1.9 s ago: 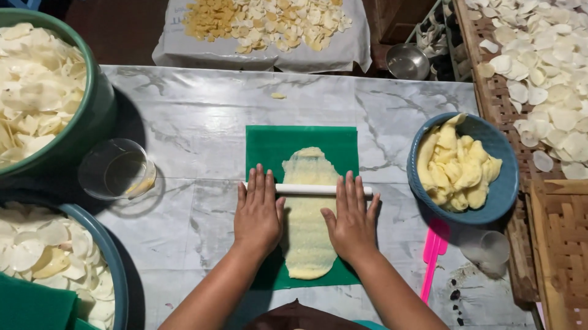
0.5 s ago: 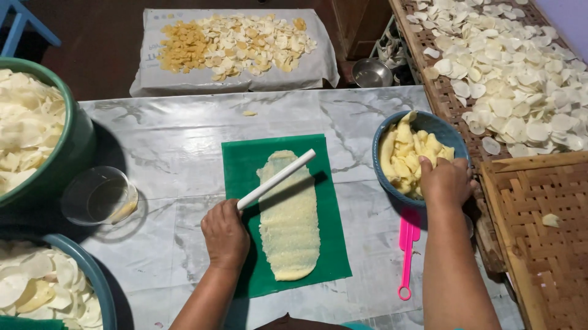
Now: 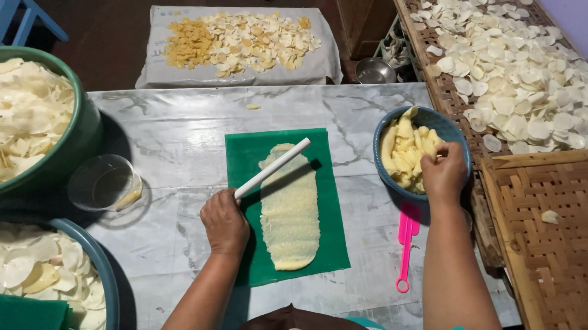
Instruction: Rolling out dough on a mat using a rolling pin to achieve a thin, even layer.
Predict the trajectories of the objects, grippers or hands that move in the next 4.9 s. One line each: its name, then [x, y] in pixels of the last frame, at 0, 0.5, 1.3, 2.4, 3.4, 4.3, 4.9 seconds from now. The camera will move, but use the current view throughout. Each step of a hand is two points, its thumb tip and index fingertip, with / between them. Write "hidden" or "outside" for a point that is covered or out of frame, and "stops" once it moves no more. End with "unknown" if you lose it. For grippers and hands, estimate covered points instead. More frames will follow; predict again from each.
white rolling pin: [267, 171] [267, 172] [268, 169] [311, 190] [310, 199] [309, 203] [306, 194]
small dough piece: [434, 158] [347, 184] [318, 187] [317, 197] stops
left hand: [238, 201]/[235, 194] [238, 202]/[234, 195] [237, 197]/[233, 192] [287, 193]/[291, 177] [293, 199]/[284, 177] [291, 195]/[281, 175] [286, 178]/[273, 159]
right hand: [427, 157]/[439, 150] [344, 183]/[355, 175] [328, 183]/[327, 185] [328, 196]/[326, 173] [329, 200]/[337, 177] [332, 202]/[333, 179] [322, 179]/[333, 155]

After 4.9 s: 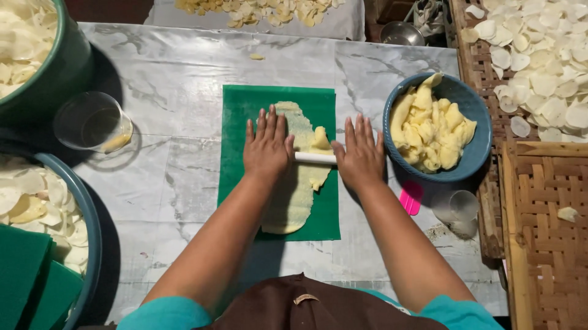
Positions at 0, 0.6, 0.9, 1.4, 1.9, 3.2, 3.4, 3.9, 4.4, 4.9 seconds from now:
white rolling pin: [312, 158] [317, 158] [312, 141] [313, 148] [310, 161] [313, 179] [313, 163] [309, 142] [309, 132] [314, 126]
left hand: [294, 137]/[282, 115] [286, 155]/[290, 146] [280, 143]/[287, 130] [292, 149]/[287, 124] [287, 142]/[279, 117] [278, 180]/[283, 166] [293, 157]/[276, 134] [291, 111]/[276, 82] [298, 138]/[293, 126] [299, 112]/[292, 88]
right hand: [331, 144]/[348, 120] [349, 169]/[345, 149] [344, 152]/[336, 131] [332, 152]/[350, 125] [335, 147]/[352, 124] [338, 197]/[346, 171] [331, 159]/[349, 133] [323, 116]/[344, 86] [349, 146]/[343, 126] [332, 117]/[351, 96]

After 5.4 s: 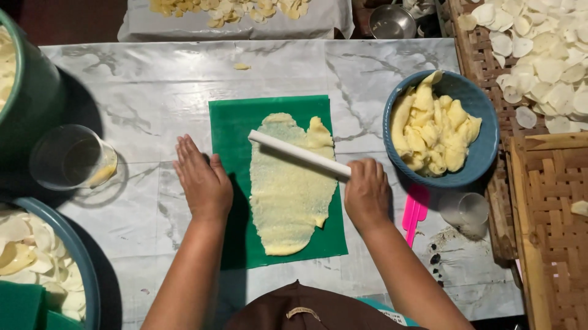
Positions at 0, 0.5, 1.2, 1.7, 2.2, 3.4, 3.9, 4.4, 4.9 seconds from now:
white rolling pin: [309, 158] [339, 190] [388, 192] [334, 188] [314, 152] [315, 135] [311, 155] [307, 140] [309, 132]
left hand: [217, 155]/[187, 138] [222, 150]/[221, 124] [241, 133]/[241, 128] [245, 134]/[228, 106] [304, 134]/[295, 108] [301, 133]/[298, 103] [291, 155]/[293, 136] [291, 123]/[283, 96] [292, 104]/[284, 80]
right hand: [352, 180]/[349, 166] [354, 235]/[357, 225] [359, 237]/[361, 237] [362, 215]/[363, 200] [332, 138]/[355, 117] [337, 137]/[352, 117] [331, 172]/[346, 143] [322, 129]/[348, 102] [327, 111]/[352, 90]

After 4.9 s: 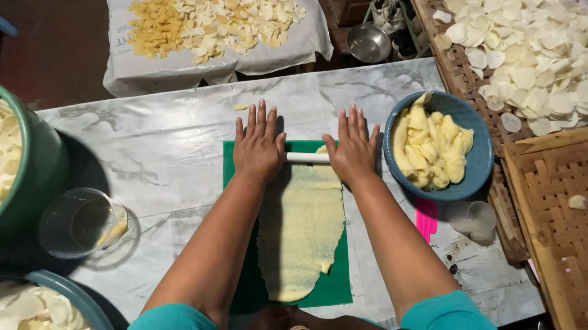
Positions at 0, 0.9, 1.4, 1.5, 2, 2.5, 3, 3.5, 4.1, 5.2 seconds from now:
white rolling pin: [306, 158] [306, 210] [316, 233] [334, 233] [318, 261] [319, 236] [317, 253] [297, 246] [309, 294] [272, 206]
left hand: [286, 134]/[274, 110] [291, 200]/[287, 173] [298, 302]/[288, 253] [300, 299]/[292, 251] [303, 290]/[285, 238] [296, 234]/[287, 204] [273, 262]/[284, 239] [265, 220]/[257, 191] [256, 299]/[268, 285] [234, 253]/[238, 236]
right hand: [321, 135]/[342, 111] [327, 202]/[335, 173] [360, 258]/[355, 243] [357, 270]/[361, 259] [345, 289]/[346, 272] [351, 240]/[344, 223] [350, 265]/[348, 239] [320, 222]/[328, 193] [357, 300]/[350, 287] [392, 141]/[409, 145]

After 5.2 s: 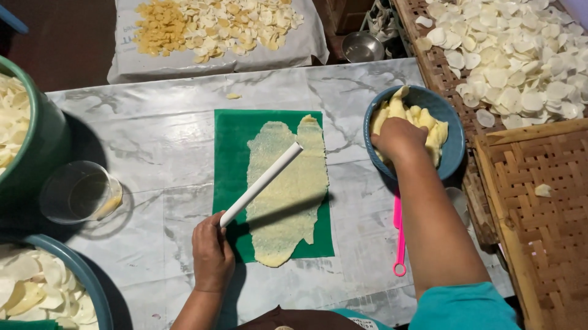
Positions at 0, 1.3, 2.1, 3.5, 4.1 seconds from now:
white rolling pin: [256, 190] [259, 191] [258, 189] [326, 195] [319, 195]
long dough piece: hidden [440, 137] [402, 169] [319, 204] [319, 204]
left hand: [219, 232]/[224, 215] [221, 232]/[226, 214] [220, 232]/[224, 214] [294, 194]/[304, 182] [291, 198]/[294, 187]
right hand: [370, 135]/[387, 140] [446, 137]/[439, 115] [412, 179]/[416, 168] [344, 201]/[349, 174] [343, 204]/[345, 192]

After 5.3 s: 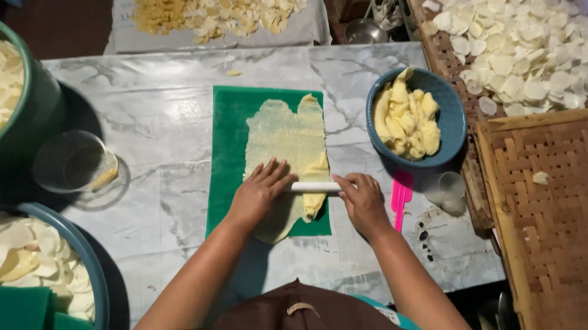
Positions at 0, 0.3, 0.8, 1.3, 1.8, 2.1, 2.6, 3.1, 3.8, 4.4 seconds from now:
white rolling pin: [312, 187] [309, 201] [309, 198] [304, 203] [300, 212] [300, 210] [302, 193] [303, 206] [306, 231] [296, 174]
left hand: [283, 191]/[295, 177] [289, 200]/[289, 176] [288, 198]/[282, 171] [282, 201]/[275, 174] [278, 205]/[270, 182] [278, 199]/[268, 173] [277, 166]/[267, 140] [270, 179]/[259, 151] [262, 235]/[269, 221] [274, 136]/[253, 115]
right hand: [340, 195]/[334, 179] [330, 206]/[329, 183] [331, 204]/[340, 177] [324, 205]/[332, 177] [324, 208]/[327, 184] [323, 205]/[334, 179] [321, 170]/[336, 143] [332, 178]/[342, 156] [346, 233]/[337, 218] [310, 145]/[319, 117]

